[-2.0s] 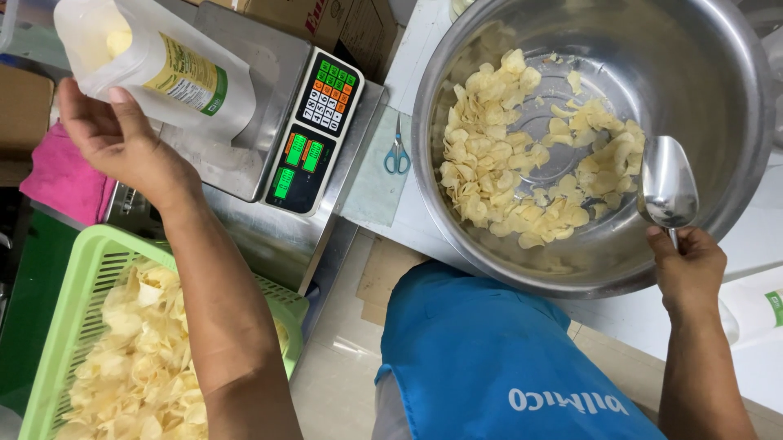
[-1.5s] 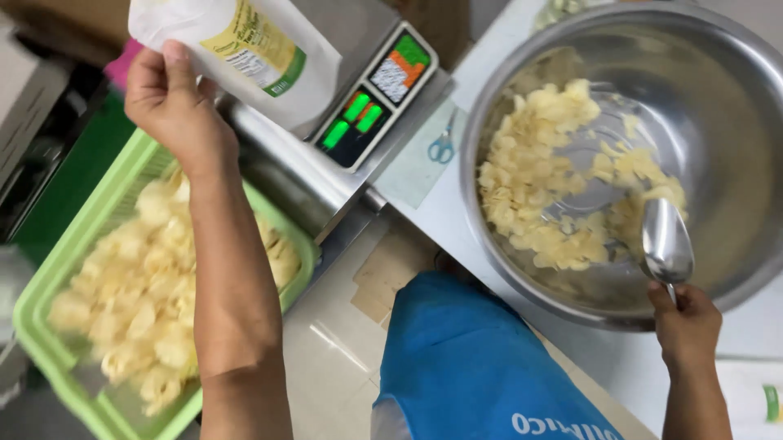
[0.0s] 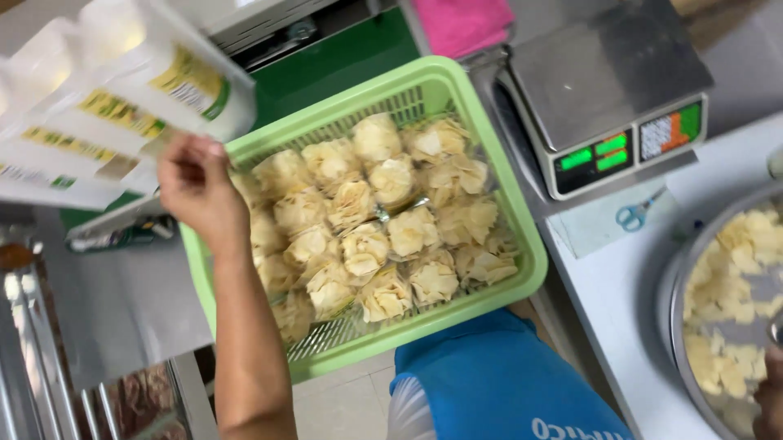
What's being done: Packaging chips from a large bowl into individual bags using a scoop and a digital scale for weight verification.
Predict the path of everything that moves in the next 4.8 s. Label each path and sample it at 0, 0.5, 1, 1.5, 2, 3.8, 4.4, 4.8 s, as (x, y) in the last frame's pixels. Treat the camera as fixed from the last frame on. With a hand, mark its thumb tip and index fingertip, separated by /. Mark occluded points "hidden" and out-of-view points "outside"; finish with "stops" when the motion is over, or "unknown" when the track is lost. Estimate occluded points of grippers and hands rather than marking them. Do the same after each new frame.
left hand: (213, 146)/(195, 138) (493, 219)/(468, 245) outside outside/(756, 420) outside/(782, 437) outside outside outside
right hand: (762, 379)/(755, 342) outside outside outside outside outside outside outside

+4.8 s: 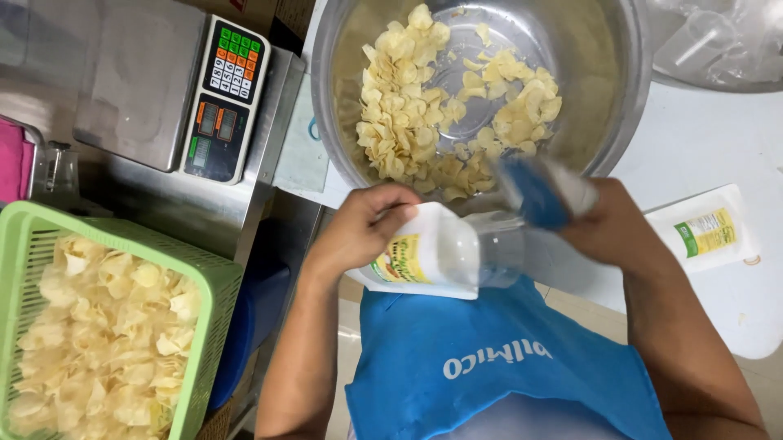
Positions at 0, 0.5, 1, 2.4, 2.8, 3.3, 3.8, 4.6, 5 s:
metal scoop: (542, 192) (508, 103) (422, 170) (532, 35) (549, 111) (485, 122) (433, 179) (553, 74) (485, 24)
white pouch with yellow-green label: (420, 254) (292, 222) (278, 194) (432, 120) (369, 118) (329, 102) (338, 97) (370, 99) (414, 111)
clear plastic funnel tube: (489, 251) (269, 169) (282, 154) (453, 87) (381, 74) (335, 62) (348, 62) (381, 57) (439, 67)
left hand: (414, 208)/(422, 212) (235, 204)/(235, 201) (226, 193)/(230, 192) (394, 122)/(401, 112) (321, 122)/(327, 117) (280, 120)/(285, 115) (291, 118)/(295, 112) (324, 114)/(330, 108) (372, 122)/(379, 113)
right hand: (539, 230)/(535, 201) (535, 128)/(541, 126) (446, 179)/(442, 173) outside/(645, 12) (592, 110)/(600, 114) (525, 139)/(522, 129) (470, 178)/(460, 172) (634, 75)/(612, 55) outside

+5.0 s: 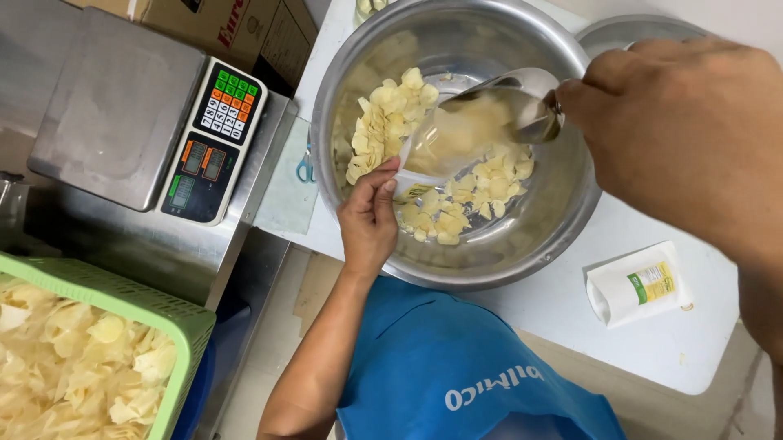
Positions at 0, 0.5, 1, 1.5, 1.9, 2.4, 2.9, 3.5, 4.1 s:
metal scoop: (508, 112) (505, 146) (400, 218) (488, 172) (524, 124) (570, 79) (464, 242) (426, 181) (433, 208)
white pouch with yellow-green label: (426, 174) (365, 158) (333, 164) (356, 158) (420, 175) (383, 173) (330, 178) (308, 174) (329, 165)
clear plastic funnel tube: (453, 137) (379, 117) (336, 124) (371, 118) (445, 150) (405, 148) (339, 145) (310, 136) (337, 130)
left hand: (389, 183)/(396, 175) (323, 183)/(324, 174) (288, 185)/(293, 182) (313, 180)/(318, 172) (382, 186)/(390, 177) (336, 190)/(343, 180) (283, 193)/(285, 192) (270, 194)/(270, 192) (285, 186)/(289, 185)
right hand: (599, 104)/(578, 96) (556, 165)/(550, 159) (426, 232)/(424, 226) (537, 194)/(524, 180) (606, 109)/(591, 106) (646, 105)/(637, 91) (499, 231)/(505, 234) (455, 198)/(447, 189) (467, 218)/(461, 209)

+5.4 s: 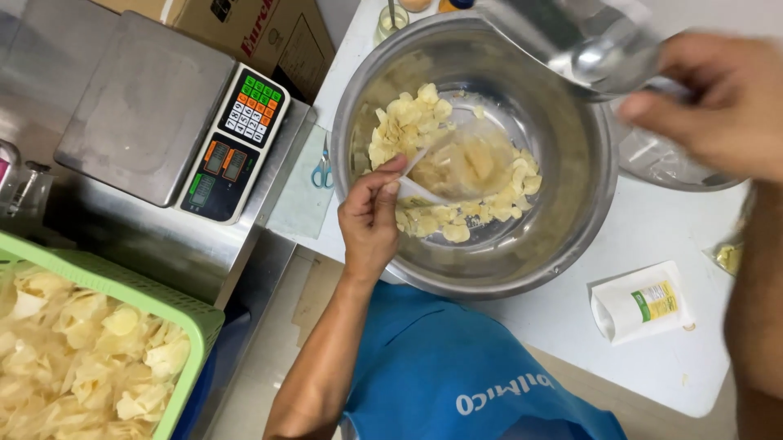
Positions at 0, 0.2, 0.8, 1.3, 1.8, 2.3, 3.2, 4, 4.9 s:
metal scoop: (569, 43) (450, 84) (283, 125) (326, 81) (454, 72) (541, 113) (417, 60) (583, 167) (583, 199)
white pouch with yellow-green label: (440, 174) (439, 186) (356, 220) (362, 213) (372, 197) (310, 176) (342, 179) (39, 62) (52, 73)
clear plastic funnel tube: (471, 156) (470, 175) (375, 215) (397, 202) (383, 131) (463, 152) (350, 122) (506, 187) (518, 197)
left hand: (394, 183)/(402, 176) (392, 190)/(401, 184) (307, 222)/(316, 217) (308, 224)/(314, 218) (324, 202)/(329, 198) (338, 173)/(351, 163) (297, 183)/(302, 176) outside (11, 113)/outside
right hand: (618, 100)/(628, 82) (490, 162)/(495, 159) (394, 162)/(441, 180) (403, 152)/(431, 172) (425, 132)/(424, 142) (501, 154)/(500, 163) (397, 124)/(393, 134) (543, 195)/(545, 210) (552, 213)/(556, 220)

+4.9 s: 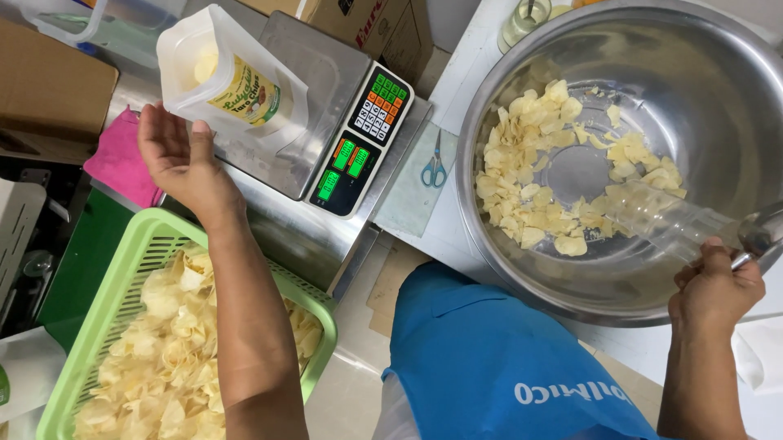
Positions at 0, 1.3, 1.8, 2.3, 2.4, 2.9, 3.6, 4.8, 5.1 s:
metal scoop: (763, 232) hidden hidden (732, 256) outside outside outside outside outside
white pouch with yellow-green label: (235, 86) outside outside hidden hidden hidden hidden hidden hidden
white pouch with yellow-green label: (761, 354) (761, 354) (761, 354) (761, 354) (761, 354) (761, 354) outside (534, 335) (560, 373)
clear plastic funnel tube: (667, 220) (598, 193) (551, 183) (604, 266) (672, 302) outside outside (760, 382) outside
left hand: (203, 123)/(146, 109) outside outside (188, 223)/(200, 228) (347, 192)/(362, 183) outside (776, 325)/(759, 316) (540, 281)/(556, 276) (559, 319)/(566, 321)
right hand: (712, 243)/(718, 253) (650, 237)/(642, 218) (604, 212)/(610, 211) (654, 288)/(657, 290) (710, 326)/(706, 340) outside outside outside outside

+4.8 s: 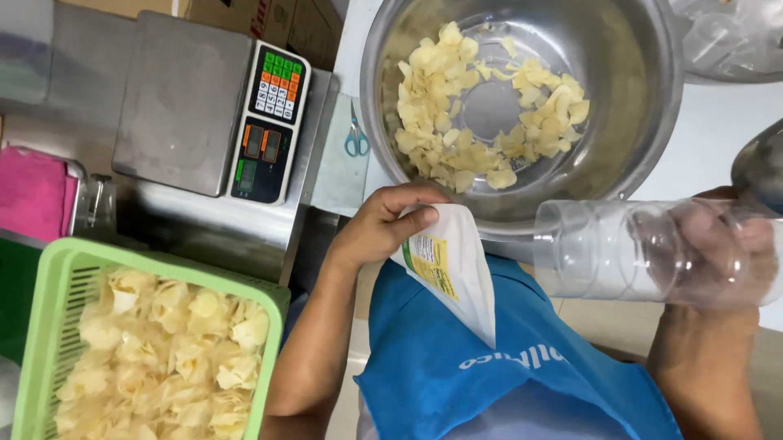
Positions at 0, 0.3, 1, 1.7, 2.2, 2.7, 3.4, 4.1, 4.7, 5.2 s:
metal scoop: (761, 169) (752, 203) (634, 113) (573, 87) (508, 149) (492, 37) (529, 102) (486, 197) (659, 32) (617, 18)
white pouch with yellow-green label: (450, 266) (477, 294) (478, 269) (440, 227) (343, 231) (333, 254) (325, 216) (381, 152) (466, 102) (489, 114)
clear plastic funnel tube: (642, 251) (629, 305) (587, 230) (472, 205) (282, 194) (274, 232) (261, 197) (350, 109) (488, 67) (522, 85)
left hand: (437, 214)/(452, 206) (456, 241)/(467, 243) (473, 222)/(484, 230) (398, 223)/(401, 220) (286, 248)/(276, 245) (282, 278)/(272, 275) (275, 247)/(259, 248) (328, 185)/(318, 183) (421, 120)/(428, 112) (454, 132)/(462, 124)
right hand: (745, 233)/(735, 272) (683, 266)/(685, 255) (621, 183)/(634, 192) (617, 106)/(618, 112) (562, 160)/(555, 163) (533, 56)/(523, 59) (569, 115)/(557, 106) (527, 187)/(519, 188) (765, 18)/(737, 5) outside

